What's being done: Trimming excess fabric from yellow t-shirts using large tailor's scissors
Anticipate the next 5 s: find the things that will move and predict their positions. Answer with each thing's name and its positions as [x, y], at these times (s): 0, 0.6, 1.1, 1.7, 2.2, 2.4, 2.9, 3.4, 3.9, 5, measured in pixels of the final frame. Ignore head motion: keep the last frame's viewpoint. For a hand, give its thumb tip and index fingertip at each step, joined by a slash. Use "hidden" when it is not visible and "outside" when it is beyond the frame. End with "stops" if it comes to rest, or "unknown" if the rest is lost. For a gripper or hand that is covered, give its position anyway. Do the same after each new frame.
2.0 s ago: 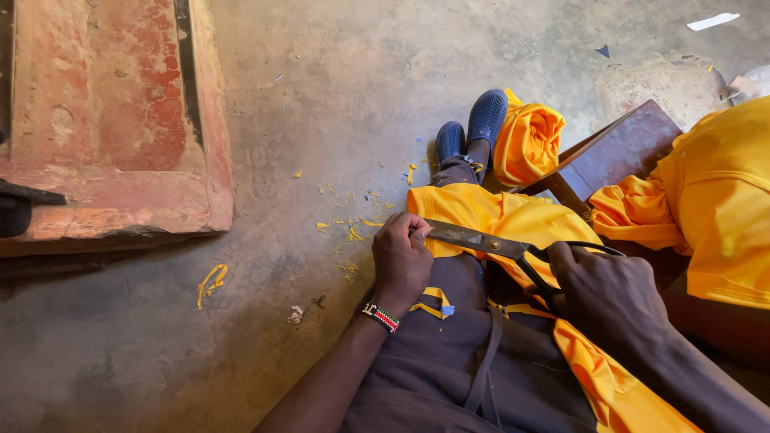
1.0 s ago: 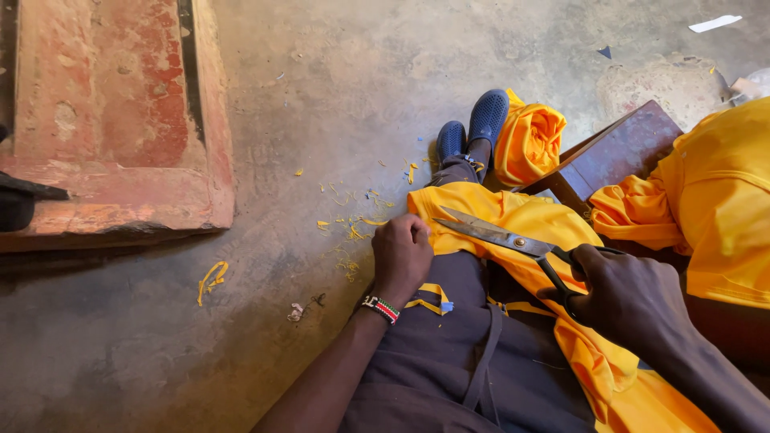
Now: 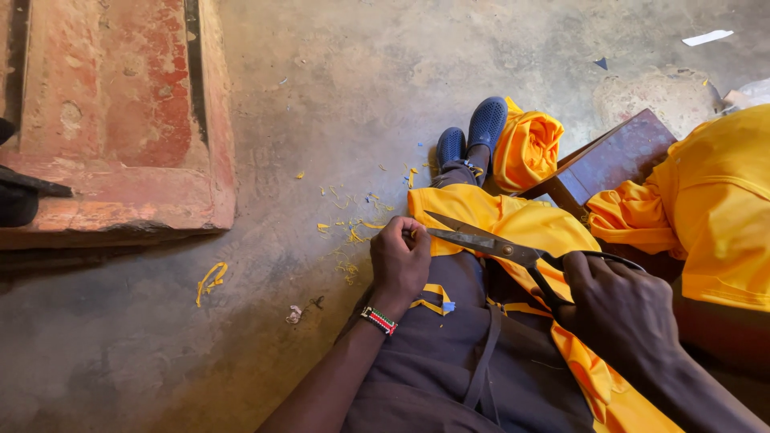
large tailor's scissors: [521, 254] [509, 236] [536, 255] [516, 252] [548, 254] [543, 252] [512, 231] [505, 200] [536, 186] [535, 194]
yellow t-shirt: [534, 236] [536, 225] [534, 230] [533, 230] [534, 230] [534, 230] [534, 230] [536, 224] [560, 230] [580, 257]
left hand: [422, 231]/[418, 234] [414, 231]/[416, 231] [421, 235]/[421, 236] [422, 240]/[423, 237] [426, 239]/[429, 238] [397, 231]/[399, 229] [373, 259]/[362, 255] [464, 241]/[460, 243] [472, 249]/[476, 201] [484, 207]/[516, 192]
right hand: [561, 298]/[580, 269] [557, 271]/[560, 239] [567, 301]/[598, 279] [571, 286]/[579, 269] [575, 308]/[609, 293] [578, 304]/[600, 297] [512, 285]/[539, 293] [483, 254]/[493, 250] [496, 239]/[508, 227] [502, 230]/[519, 234]

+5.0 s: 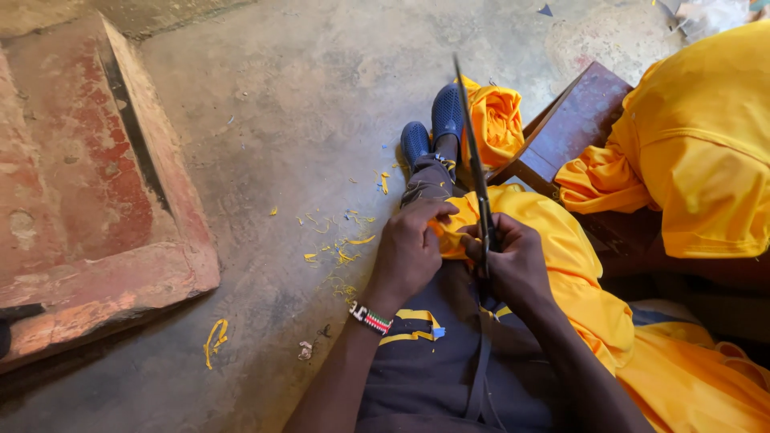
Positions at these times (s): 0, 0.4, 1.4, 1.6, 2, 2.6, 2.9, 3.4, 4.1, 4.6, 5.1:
large tailor's scissors: [481, 198] [483, 181] [471, 194] [490, 220] [497, 235] [511, 257] [524, 265] [508, 253] [519, 260] [524, 262] [515, 266]
yellow t-shirt: [547, 244] [553, 242] [549, 243] [542, 227] [537, 232] [528, 236] [531, 238] [530, 233] [526, 237] stops
left hand: [429, 232]/[456, 210] [432, 236]/[443, 216] [418, 224]/[424, 230] [422, 236]/[425, 239] [422, 249]/[425, 249] [408, 237]/[413, 239] [407, 237]/[411, 239] [410, 238]/[414, 241] [405, 239]/[410, 239] [393, 252]/[396, 234] [402, 245]/[401, 246]
right hand: [459, 244]/[477, 244] [458, 224]/[478, 224] [460, 244]/[481, 242] [503, 271]/[519, 259] [516, 287]/[528, 275] [546, 308]/[565, 300] [573, 319]/[587, 298] [558, 283]/[574, 268] [566, 306]/[585, 286] [558, 316]/[597, 295] [558, 318]/[584, 295]

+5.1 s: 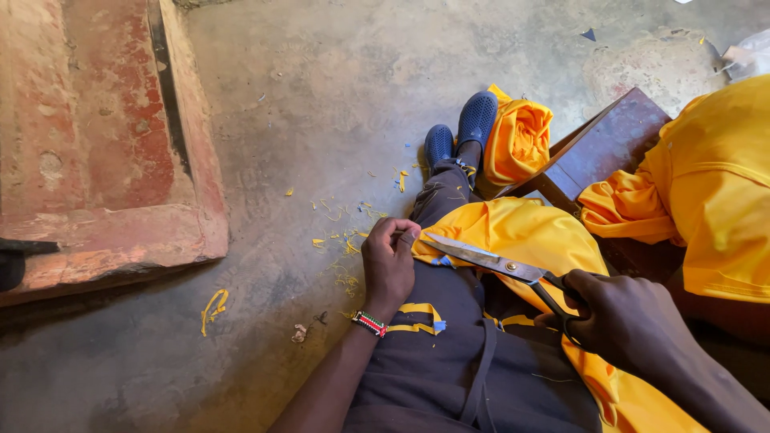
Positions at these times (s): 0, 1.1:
large tailor's scissors: [523, 271] [481, 188]
yellow t-shirt: [539, 247] [549, 222]
left hand: [416, 232]/[415, 234] [353, 257]/[328, 233]
right hand: [560, 327]/[589, 309] [472, 247]/[501, 252]

